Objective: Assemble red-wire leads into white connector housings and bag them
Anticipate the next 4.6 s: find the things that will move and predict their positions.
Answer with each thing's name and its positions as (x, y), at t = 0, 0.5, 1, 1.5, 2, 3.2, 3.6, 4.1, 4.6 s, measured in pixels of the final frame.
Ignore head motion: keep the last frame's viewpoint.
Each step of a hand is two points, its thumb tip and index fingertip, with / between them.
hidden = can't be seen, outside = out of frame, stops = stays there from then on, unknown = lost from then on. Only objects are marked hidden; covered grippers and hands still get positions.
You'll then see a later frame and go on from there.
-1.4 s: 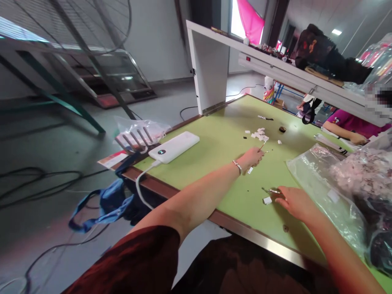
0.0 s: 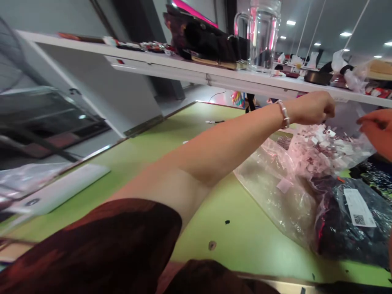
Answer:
empty clear plastic bag: (279, 192) (252, 170) (221, 160) (183, 189) (158, 183) outside outside outside outside
clear bag of assembled red-wire connectors: (325, 147) (300, 158) (281, 167) (281, 167) (281, 167) hidden hidden hidden hidden
left hand: (322, 112)/(328, 120) (220, 203)/(229, 196) (171, 207)/(189, 186) (129, 186)/(141, 172) (84, 174)/(92, 158) unknown
right hand: (361, 123)/(356, 119) (253, 206)/(247, 195) (211, 200)/(210, 195) (243, 187)/(247, 180) (227, 176)/(235, 170) outside outside outside outside

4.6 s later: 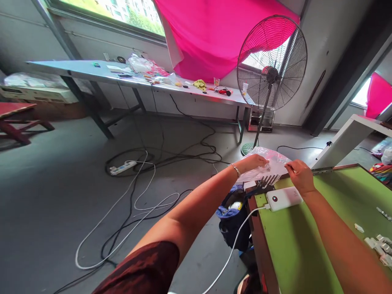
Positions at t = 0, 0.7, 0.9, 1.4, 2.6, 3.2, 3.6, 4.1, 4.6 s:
empty clear plastic bag: (268, 163) (263, 159) (263, 158) (270, 164) (274, 166) (272, 162) (275, 163) (279, 164) (273, 164)
left hand: (271, 163)/(266, 168) (275, 177)/(277, 176) (269, 173)/(268, 177) (262, 160)/(265, 161) (266, 165)/(272, 171) (269, 175)/(277, 175) (271, 174)/(273, 177) (270, 175)/(271, 180) (275, 175)/(266, 178)
right hand: (286, 166)/(285, 168) (281, 176)/(279, 176) (279, 180)/(278, 177) (276, 176)/(273, 176) (278, 181)/(276, 185) (276, 172)/(281, 182) (276, 179)/(278, 183) (276, 176)/(277, 182) (277, 174)/(286, 185)

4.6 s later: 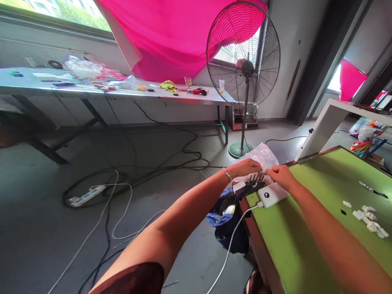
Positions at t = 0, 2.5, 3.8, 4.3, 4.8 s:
empty clear plastic bag: (260, 159) (266, 169) stops
left hand: (263, 170)/(255, 175) outside outside outside (384, 268)/(368, 223)

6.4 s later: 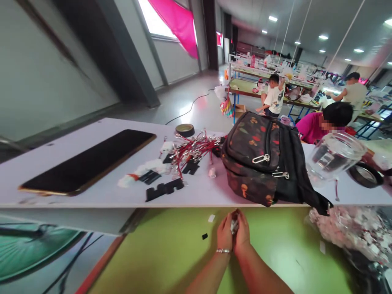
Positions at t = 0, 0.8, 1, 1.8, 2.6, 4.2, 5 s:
handful of white connector housings: (234, 225) (187, 222) (192, 159) (206, 174) stops
clear bag of assembled red-wire connectors: (355, 230) (355, 230) (355, 230) (355, 230) (355, 230) (355, 230) outside
single white connector housing: hidden hidden outside (253, 254) hidden hidden hidden
single white connector housing: hidden hidden (232, 237) (232, 237) (199, 227) hidden hidden
left hand: (231, 215)/(234, 214) (140, 230)/(167, 215) (182, 142)/(185, 149) (210, 250)/(216, 241) (174, 259)/(194, 241) (370, 284)/(356, 258) (361, 250)/(367, 259)
right hand: (238, 213)/(234, 213) (160, 226)/(161, 207) (196, 147)/(188, 144) (254, 259)/(256, 242) (232, 232)/(228, 232) outside outside

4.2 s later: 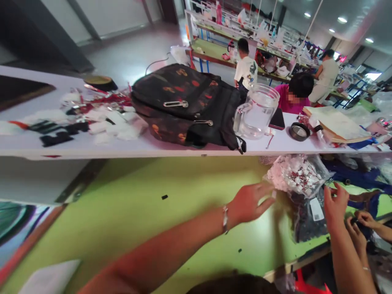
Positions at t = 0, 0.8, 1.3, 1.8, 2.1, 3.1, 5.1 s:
clear bag of assembled red-wire connectors: (297, 175) (315, 188) (293, 256) (277, 267) (256, 228) (257, 242) hidden
left hand: (273, 200)/(272, 188) (280, 185)/(283, 190) unknown
right hand: (325, 188)/(332, 183) (335, 177)/(329, 180) (328, 249)/(321, 245) (322, 243)/(318, 241) (302, 220)/(298, 217) (271, 231)/(269, 205) (276, 172)/(275, 174)

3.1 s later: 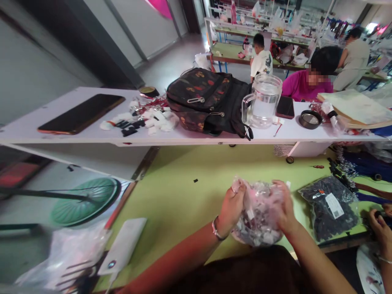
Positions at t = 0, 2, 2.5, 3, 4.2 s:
clear bag of assembled red-wire connectors: (258, 214) hidden (254, 187) (247, 197) (244, 202)
black tape roll: (290, 160) (290, 160) (288, 166) (269, 190) (263, 189)
right hand: (273, 208)/(273, 188) (288, 164)/(287, 166) (287, 166)/(286, 168) (269, 196)/(270, 199) (264, 198)/(265, 197)

